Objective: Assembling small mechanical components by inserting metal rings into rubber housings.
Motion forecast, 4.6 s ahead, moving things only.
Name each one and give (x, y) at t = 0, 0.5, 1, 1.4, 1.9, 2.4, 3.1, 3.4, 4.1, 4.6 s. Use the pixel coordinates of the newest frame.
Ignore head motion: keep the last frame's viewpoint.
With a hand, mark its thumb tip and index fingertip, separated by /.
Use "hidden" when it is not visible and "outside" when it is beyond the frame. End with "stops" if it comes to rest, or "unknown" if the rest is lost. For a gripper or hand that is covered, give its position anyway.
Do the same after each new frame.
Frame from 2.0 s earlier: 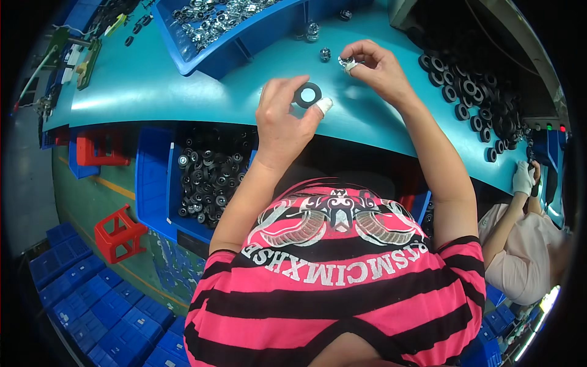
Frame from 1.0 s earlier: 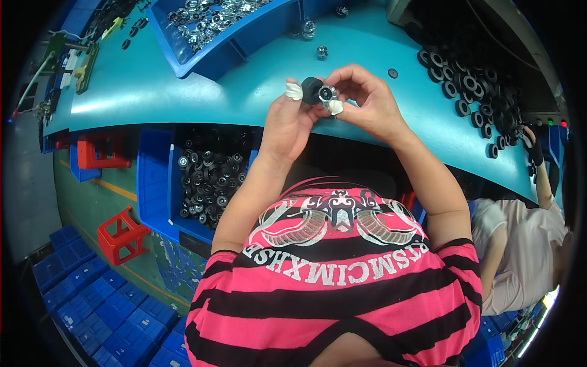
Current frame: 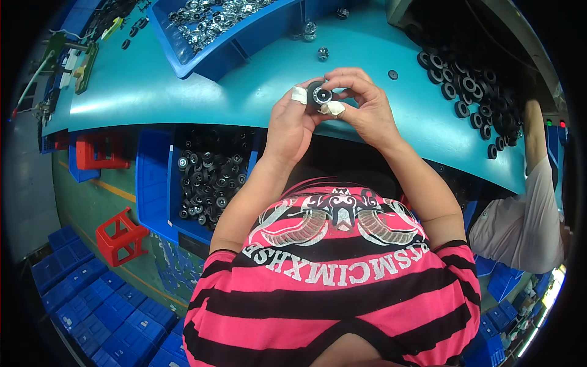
black rubber tire: (317, 94) (305, 93) (310, 95) (319, 90) (319, 92) (314, 94) (200, 165) hidden hidden hidden
chrome wheel hub: (323, 95) (306, 94) (309, 94) (320, 90) (320, 92) (315, 93) (200, 165) hidden hidden hidden
black rubber tire: hidden hidden hidden hidden hidden hidden (418, 34) (381, 37) (315, 99) (308, 93)
chrome wheel hub: (323, 54) (323, 54) (323, 54) (323, 54) (323, 54) (323, 54) (323, 54) (323, 54) (324, 55) (330, 106)
left hand: (299, 86)/(324, 81) (308, 94)/(311, 84) (311, 93)/(317, 80) (322, 101)/(320, 72) (327, 107)/(324, 77) (323, 99)/(319, 79) (208, 179)/(201, 156) (295, 132)/(291, 103) (330, 120)/(321, 83) (322, 109)/(312, 78)
right hand: (328, 106)/(326, 89) (321, 117)/(313, 94) (328, 108)/(319, 92) (334, 95)/(325, 87) (337, 90)/(322, 94) (333, 90)/(321, 87) (418, 36)/(424, 26) (385, 45)/(380, 37) (326, 67)/(321, 51) (330, 99)/(319, 100)

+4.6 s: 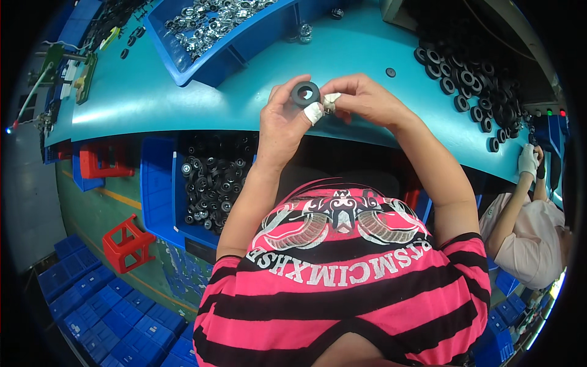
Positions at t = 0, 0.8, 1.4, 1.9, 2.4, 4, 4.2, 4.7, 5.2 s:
black rubber tire: (305, 95) (308, 96) (306, 96) (308, 95) (306, 94) (310, 99) stops
chrome wheel hub: (328, 106) (347, 88) (342, 87) (340, 92) (340, 93) (342, 96) (342, 97) (337, 105) (336, 104)
left hand: (320, 110)/(308, 80) (302, 106)/(306, 78) (298, 108)/(302, 77) (302, 111)/(299, 76) (303, 112)/(297, 77) (318, 110)/(302, 81) (326, 115)/(306, 87) (333, 120)/(308, 92) (325, 115)/(310, 85)
right hand: (327, 100)/(317, 101) (348, 86)/(333, 80) (353, 93)/(333, 75) (350, 98)/(331, 83) (350, 100)/(330, 84) (350, 103)/(333, 88) (350, 104)/(333, 89) (345, 110)/(327, 99) (344, 108)/(326, 97)

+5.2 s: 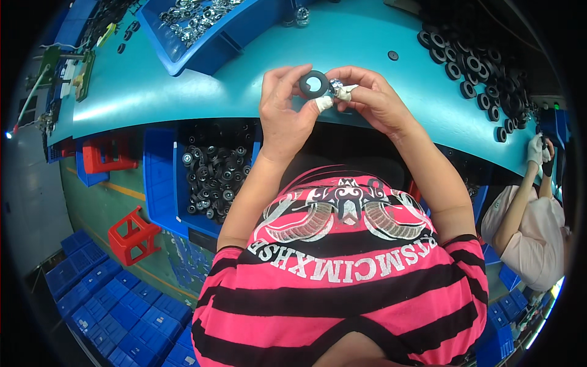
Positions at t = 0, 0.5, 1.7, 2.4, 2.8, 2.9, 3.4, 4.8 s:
black rubber tire: (314, 84) (313, 84) (313, 80) (329, 82) (338, 79) (338, 77) (323, 74) (322, 79)
chrome wheel hub: (337, 87) (335, 86) (334, 83) (347, 91) (347, 88) (347, 87) (348, 83) (352, 73)
left hand: (325, 99)/(309, 68) (320, 97)/(309, 70) (319, 93)/(312, 64) (341, 99)/(330, 69) (346, 93)/(333, 75) (343, 94)/(333, 82) (312, 79)/(319, 76) (305, 80)/(320, 67)
right hand: (344, 92)/(326, 80) (344, 92)/(325, 79) (342, 86)/(326, 75) (350, 93)/(331, 90) (354, 85)/(339, 86) (355, 85)/(340, 85) (357, 84)/(342, 75) (352, 85)/(351, 66)

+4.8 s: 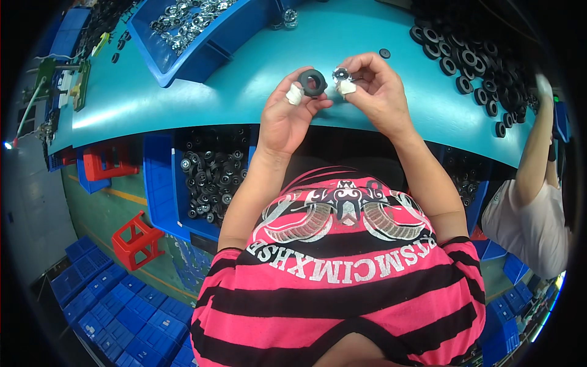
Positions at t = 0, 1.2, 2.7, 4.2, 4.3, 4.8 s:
chrome wheel hub: (341, 75) (312, 90) (322, 92) (310, 87) (310, 87) (311, 83)
left hand: (294, 86)/(310, 70) (322, 96)/(309, 69) (325, 99)/(317, 78) (314, 85)/(310, 73) (314, 85)/(309, 72) (314, 80)/(314, 68)
right hand: (342, 88)/(341, 68) (326, 101)/(322, 80) (327, 93)/(323, 78) (320, 102)/(314, 80) (319, 99)/(313, 79) (322, 93)/(317, 73)

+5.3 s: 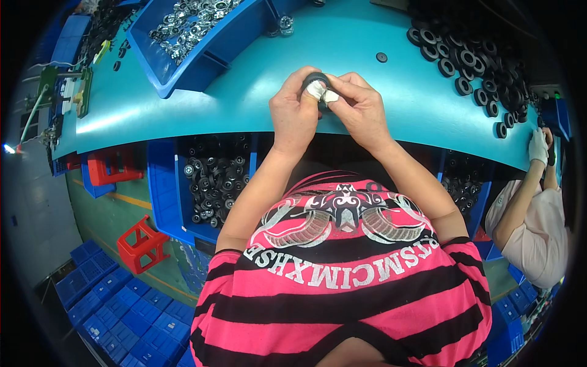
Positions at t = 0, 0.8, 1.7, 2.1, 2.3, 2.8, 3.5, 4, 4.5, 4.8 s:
left hand: (321, 82)/(320, 73) (316, 81)/(317, 66) (323, 92)/(321, 65) (325, 97)/(320, 64) (326, 98)/(320, 66) (328, 102)/(322, 73) (323, 103)/(316, 77) (204, 198)/(195, 185) (318, 123)/(326, 111) (315, 109)/(320, 97)
right hand: (326, 97)/(321, 77) (327, 95)/(324, 79) (328, 86)/(322, 76) (336, 85)/(326, 71) (336, 85)/(326, 73) (335, 91)/(323, 79) (326, 96)/(320, 91) outside outside outside

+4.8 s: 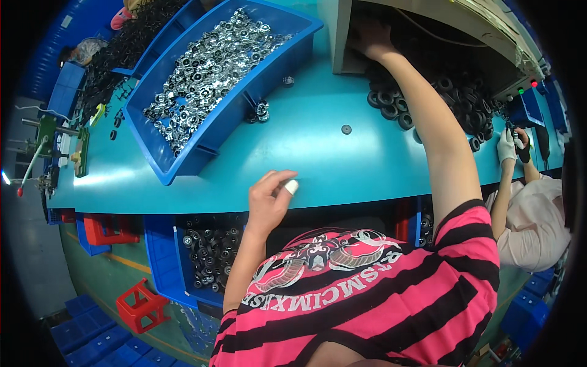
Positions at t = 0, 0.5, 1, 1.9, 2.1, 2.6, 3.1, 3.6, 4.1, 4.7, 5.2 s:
black rubber tire: hidden (351, 99) (294, 165) (287, 174) (278, 172) (292, 181) (288, 181) stops
black rubber tire: hidden (365, 103) (342, 108) stops
chrome wheel hub: (288, 81) (288, 81) (288, 81) (301, 95) (307, 144) (304, 177) (315, 170) (312, 176) (309, 178) (312, 177) (312, 171)
left hand: (293, 186)/(295, 176) (294, 187)/(297, 178) (282, 162)/(289, 143) (299, 188)/(286, 159) (284, 185)/(279, 159) (276, 177)/(299, 166) (264, 174)/(294, 165) (263, 173)/(292, 165) (264, 172)/(292, 167) (265, 173)/(289, 163) (265, 177)/(288, 162)
right hand: (348, 40)/(350, 26) (357, 107)/(353, 92) (304, 169)/(285, 147) (299, 100)/(299, 87) (305, 148)/(301, 137) (307, 182)/(296, 163) (318, 183)/(310, 161) (313, 187)/(310, 167) (310, 188)/(309, 170) (311, 187)/(311, 171) (315, 185)/(309, 164)

